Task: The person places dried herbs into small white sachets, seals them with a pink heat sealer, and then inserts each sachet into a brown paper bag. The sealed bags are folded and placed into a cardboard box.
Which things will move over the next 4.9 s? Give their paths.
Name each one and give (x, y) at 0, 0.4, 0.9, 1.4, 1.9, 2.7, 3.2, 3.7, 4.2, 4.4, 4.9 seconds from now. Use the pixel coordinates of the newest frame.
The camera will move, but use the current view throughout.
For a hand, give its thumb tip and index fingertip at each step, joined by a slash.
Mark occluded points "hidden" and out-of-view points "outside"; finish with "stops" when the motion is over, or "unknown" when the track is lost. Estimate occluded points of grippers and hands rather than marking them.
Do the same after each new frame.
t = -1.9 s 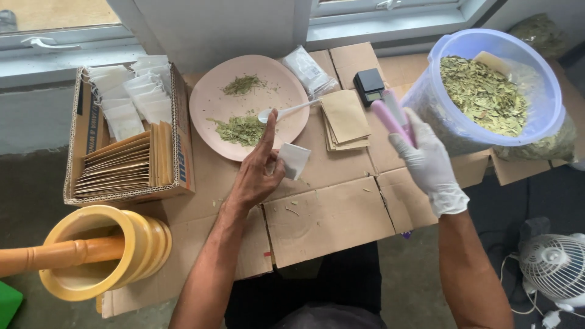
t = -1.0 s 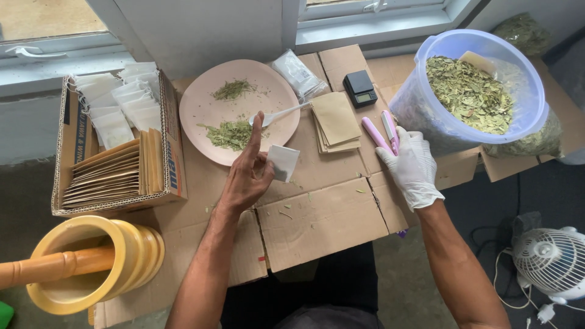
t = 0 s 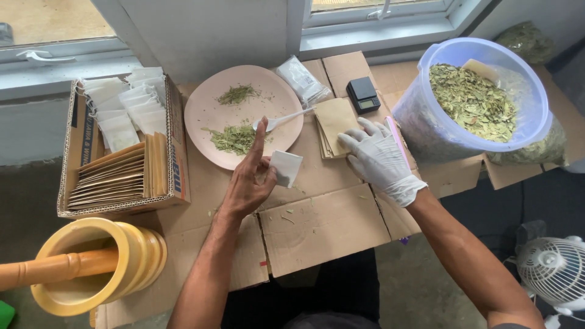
white herb sachet: (285, 169) (285, 168) (285, 169) (292, 184) (292, 182) (312, 158) (312, 185) (308, 191) (308, 189) (308, 190) hidden
brown paper pouch: (338, 123) (339, 124) (352, 109) (289, 179) (285, 185) (275, 181) (282, 186) (284, 185) (286, 183) (288, 184) (295, 187)
left hand: (270, 173)/(261, 122) (270, 173)/(262, 124) (271, 173)/(259, 121) (279, 183)/(271, 128) (277, 183)/(273, 129) (267, 173)/(235, 121) (269, 180)/(247, 127) (270, 177)/(248, 128) (297, 197)/(302, 167) (297, 200)/(301, 167) (296, 205)/(305, 158)
right hand: (351, 160)/(344, 142) (348, 152)/(346, 148) (381, 109)/(370, 105) (301, 163)/(296, 158) (311, 148)/(307, 146) (319, 151)/(312, 127) (311, 184)/(305, 176) (295, 184)/(298, 182) (290, 181)/(300, 183) (293, 177)/(302, 183) (306, 188)/(301, 174)

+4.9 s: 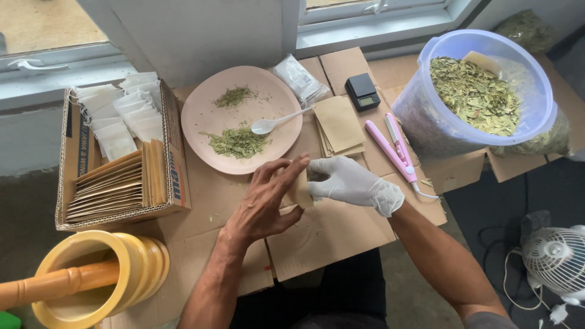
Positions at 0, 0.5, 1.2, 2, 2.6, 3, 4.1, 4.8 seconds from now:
white herb sachet: hidden hidden hidden (320, 181) (315, 162) (313, 154) (304, 163) (294, 170)
brown paper pouch: (297, 190) (295, 188) (299, 194) (292, 182) (293, 183) (291, 179) (286, 177) (282, 176)
left hand: (299, 208)/(306, 162) (294, 202)/(294, 150) (290, 213)/(304, 156) (300, 193)/(290, 156) (304, 198)/(290, 156) (299, 193)/(283, 152) (295, 190)/(277, 148) (293, 185)/(276, 148)
right hand: (308, 190)/(302, 176) (305, 191)/(304, 171) (293, 204)/(292, 190) (299, 175)/(304, 161) (320, 161)/(322, 147) (311, 150)/(319, 124) (301, 170)/(304, 162) (292, 183)/(284, 174)

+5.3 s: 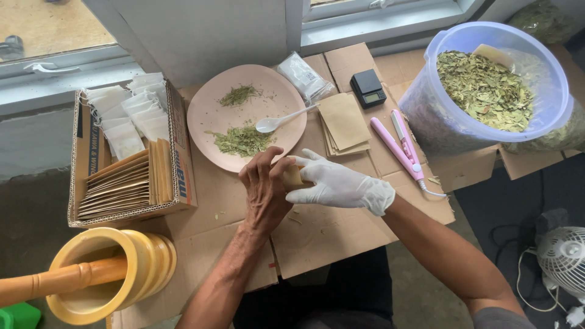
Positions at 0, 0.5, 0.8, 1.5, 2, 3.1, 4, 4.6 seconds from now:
brown paper pouch: (291, 175) (287, 166) (304, 166) (304, 174) (297, 172) (305, 201) (298, 194) (293, 183)
left hand: (302, 182)/(291, 159) (301, 182)/(251, 131) (293, 174)/(286, 194) (296, 185)/(292, 199) (299, 178)/(302, 163) (306, 191)/(295, 202) (289, 169)/(292, 170) (288, 165)/(292, 167)
right hand: (285, 203)/(297, 190) (300, 179)/(288, 163) (318, 177)/(304, 142) (322, 193)/(308, 166) (320, 182)/(311, 167) (308, 184)/(309, 177) (305, 176)/(309, 174) (292, 183)/(295, 171)

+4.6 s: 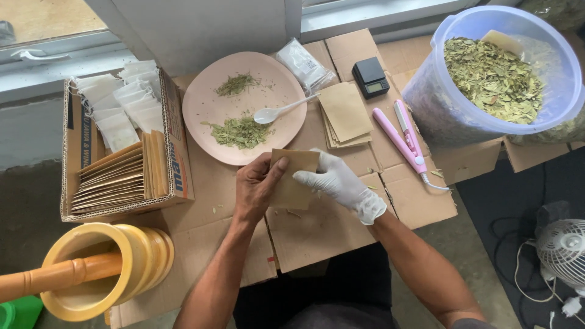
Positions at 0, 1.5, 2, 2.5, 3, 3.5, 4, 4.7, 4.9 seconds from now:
pink heat sealer: (401, 137) (401, 137) (401, 137) (401, 137) (402, 136) (410, 129) (346, 173) (338, 171) (335, 165)
brown paper pouch: (292, 178) (300, 194) (295, 194) (300, 178) (300, 176) (303, 177) (309, 181) (310, 185) (306, 181)
left hand: (287, 159)/(292, 161) (298, 176)/(300, 169) (289, 164)/(295, 164) (298, 166)/(303, 163) (295, 164)/(300, 163) (294, 166)/(299, 169) (299, 171)/(302, 178) (299, 171)/(305, 175) (296, 169)/(303, 169)
right hand: (292, 177)/(295, 165) (304, 176)/(303, 178) (306, 168)/(305, 174) (317, 159)/(315, 159) (389, 155)/(424, 128) (405, 147)/(418, 120) (335, 188)/(338, 154) (333, 177)/(330, 164) (331, 170)/(329, 158)

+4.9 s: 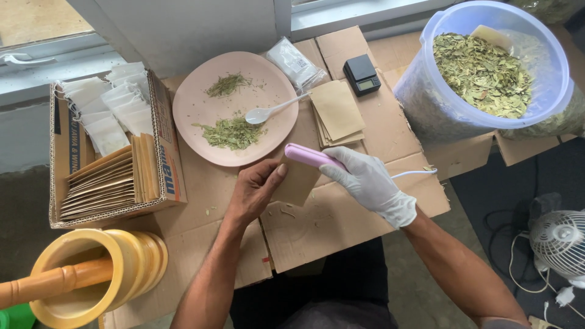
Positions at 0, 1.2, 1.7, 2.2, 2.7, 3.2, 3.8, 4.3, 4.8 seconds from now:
pink heat sealer: (325, 163) (319, 157) (323, 154) (322, 157) (316, 161) (316, 160) (317, 159) (316, 158) (312, 156)
brown paper pouch: (297, 179) (291, 173) (295, 175) (294, 174) (289, 178) (288, 179) (288, 177) (287, 175) (285, 171)
left hand: (287, 167)/(294, 167) (287, 173)/(283, 179) (282, 167)/(277, 190) (282, 160)/(291, 168) (281, 160)/(287, 165) (277, 161)/(285, 165) (276, 160)/(285, 164) (273, 157)/(283, 162) (268, 154)/(280, 157)
right hand: (321, 167)/(320, 155) (320, 158)/(317, 166) (320, 160)/(324, 147) (317, 159)/(314, 158) (311, 163)/(310, 160) (311, 162)/(310, 158) (311, 161)/(309, 158) (310, 161)/(309, 155) (307, 159)/(305, 152)

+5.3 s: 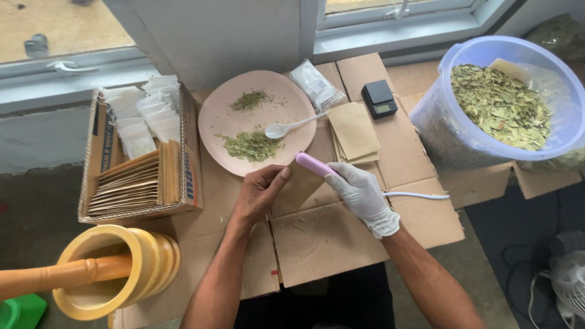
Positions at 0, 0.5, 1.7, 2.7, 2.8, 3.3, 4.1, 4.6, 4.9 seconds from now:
pink heat sealer: (328, 174) (328, 173) (328, 170) (329, 169) (329, 169) (329, 169) (330, 171) (371, 152) (413, 150)
right hand: (324, 176)/(322, 167) (325, 178)/(322, 169) (325, 175)/(323, 169) (326, 174)/(322, 169) (325, 173)/(322, 170) (325, 173)/(322, 169) (327, 175)/(324, 170) (366, 162)/(368, 143) (404, 162)/(423, 144)

